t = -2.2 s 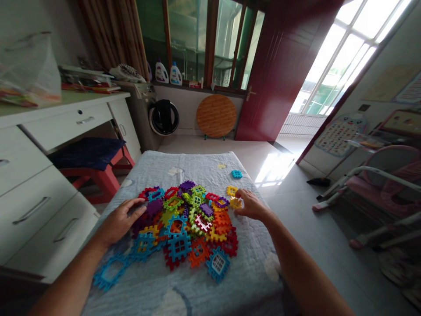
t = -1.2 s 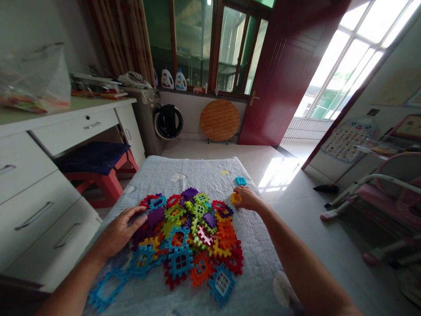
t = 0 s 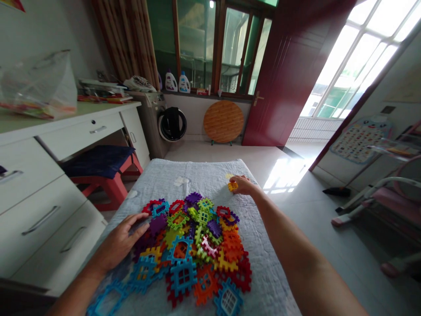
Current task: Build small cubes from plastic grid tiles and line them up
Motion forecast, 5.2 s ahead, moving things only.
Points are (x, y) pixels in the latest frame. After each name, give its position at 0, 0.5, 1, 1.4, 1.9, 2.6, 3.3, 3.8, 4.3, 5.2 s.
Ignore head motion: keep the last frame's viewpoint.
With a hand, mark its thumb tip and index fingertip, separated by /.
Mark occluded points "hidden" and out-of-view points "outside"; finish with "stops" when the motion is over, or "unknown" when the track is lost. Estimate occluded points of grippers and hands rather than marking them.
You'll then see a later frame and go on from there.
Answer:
orange grid tile stack: (232, 243) (232, 243) (232, 243) (232, 243) (232, 243) (232, 243) (246, 240) (242, 242) (246, 224) (245, 223)
right hand: (234, 193)/(229, 183) (234, 191)/(228, 178) (228, 212)/(224, 206) (229, 232)/(223, 212) (228, 230)/(224, 216) (227, 221)/(224, 213) (241, 240)/(242, 230) (242, 256)/(243, 240) (244, 235)/(242, 214) (243, 231)/(245, 218)

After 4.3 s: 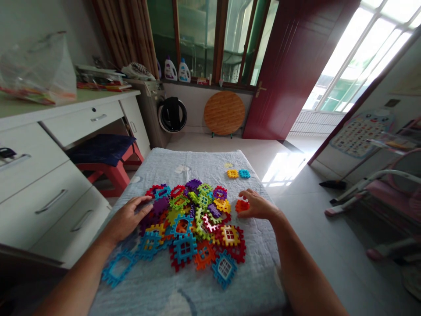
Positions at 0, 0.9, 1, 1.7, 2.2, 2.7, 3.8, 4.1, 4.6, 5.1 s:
orange grid tile stack: (242, 206) (242, 206) (241, 205) (223, 171) (220, 176) stops
right hand: (240, 217)/(239, 199) (240, 213)/(242, 203) (239, 213)/(242, 203) (223, 178)/(221, 168) (223, 174)/(220, 164) (219, 181)/(219, 171) (224, 191)/(223, 193) (228, 183)/(225, 188) (232, 191)/(227, 191) (214, 186)/(212, 186)

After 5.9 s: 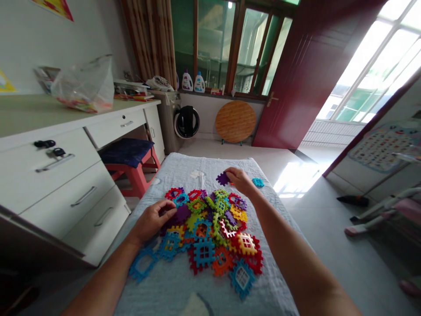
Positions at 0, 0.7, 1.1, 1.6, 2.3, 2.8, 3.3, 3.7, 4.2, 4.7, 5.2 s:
purple grid tile stack: (223, 179) (242, 199) (245, 202) (248, 196) (243, 199) (229, 177) (221, 182) stops
blue window tile: (181, 199) (181, 199) (181, 203) (178, 205) (172, 200) (174, 208) (173, 208) (172, 208) (174, 207) stops
left hand: (176, 210)/(176, 209) (181, 209)/(178, 198) (180, 211)/(179, 194) (177, 205)/(177, 200) (171, 199)/(170, 195) (177, 210)/(178, 201) (171, 213)/(178, 203) (168, 216)/(177, 202) (171, 216)/(177, 200) stops
right hand: (227, 175)/(223, 177) (239, 197)/(241, 198) (245, 212)/(240, 195) (250, 203)/(244, 187) (245, 207)/(239, 194) (229, 183)/(227, 172) (223, 182)/(221, 171) (222, 186)/(218, 178) (224, 180)/(220, 170) (221, 185)/(217, 177) (221, 186)/(218, 177)

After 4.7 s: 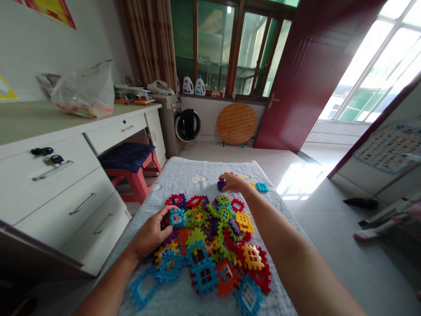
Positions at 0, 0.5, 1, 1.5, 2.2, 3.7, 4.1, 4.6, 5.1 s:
left hand: (173, 225)/(178, 208) (173, 225)/(177, 209) (175, 225)/(178, 215) (174, 223)/(178, 218) (174, 224)/(176, 222) (175, 222)/(177, 216) stops
right hand: (224, 191)/(219, 182) (224, 192)/(220, 181) (235, 176)/(232, 170) (236, 192)/(232, 179) (224, 191)/(220, 179) (238, 175)/(236, 167) (250, 192)/(246, 179) (249, 192)/(243, 178) (249, 191)/(242, 178)

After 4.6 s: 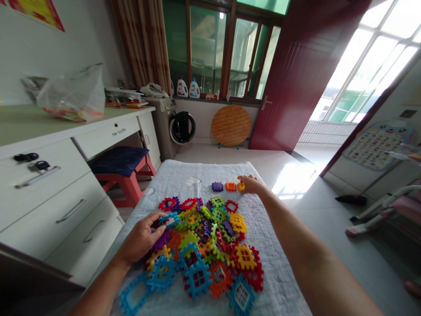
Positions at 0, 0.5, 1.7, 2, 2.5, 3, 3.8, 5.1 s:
right hand: (243, 192)/(237, 179) (243, 192)/(236, 179) (230, 193)/(224, 179) (230, 193)/(224, 178) (236, 186)/(229, 173) (255, 193)/(249, 181) (256, 193)/(250, 185) (244, 193)/(239, 184)

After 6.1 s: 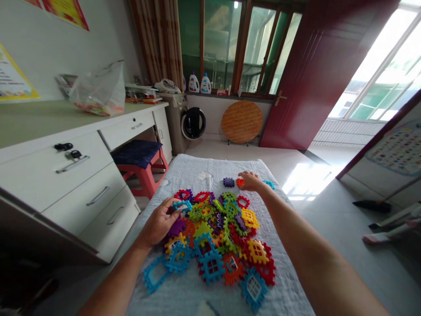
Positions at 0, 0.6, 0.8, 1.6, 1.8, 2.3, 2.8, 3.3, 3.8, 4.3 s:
blue window tile: (182, 206) (187, 207) (188, 207) (182, 206) (180, 211) (183, 211) (209, 216) (237, 212) (245, 209) (244, 209)
blue open frame tile: (157, 273) (157, 273) (157, 273) (157, 273) (157, 273) (157, 273) (157, 273) (157, 273) (156, 271) (181, 242)
blue arched window tile: (179, 257) (179, 257) (179, 257) (179, 257) (179, 257) (179, 257) (179, 257) (179, 257) (179, 257) (192, 263)
left hand: (181, 209)/(182, 206) (185, 212)/(185, 203) (185, 211)/(184, 207) (180, 207)/(181, 201) (177, 209)/(181, 206) (177, 213)/(179, 211) (197, 215)/(206, 216) (210, 217)/(221, 203) (158, 290)/(165, 241) (190, 250)/(192, 227)
right hand: (240, 188)/(238, 177) (249, 213)/(242, 201) (252, 211)/(246, 202) (253, 209)/(248, 203) (253, 209)/(247, 205) (252, 210)/(247, 206) (237, 225)/(235, 203) (234, 223)/(235, 200) (240, 215)/(241, 199) (238, 216)/(240, 199)

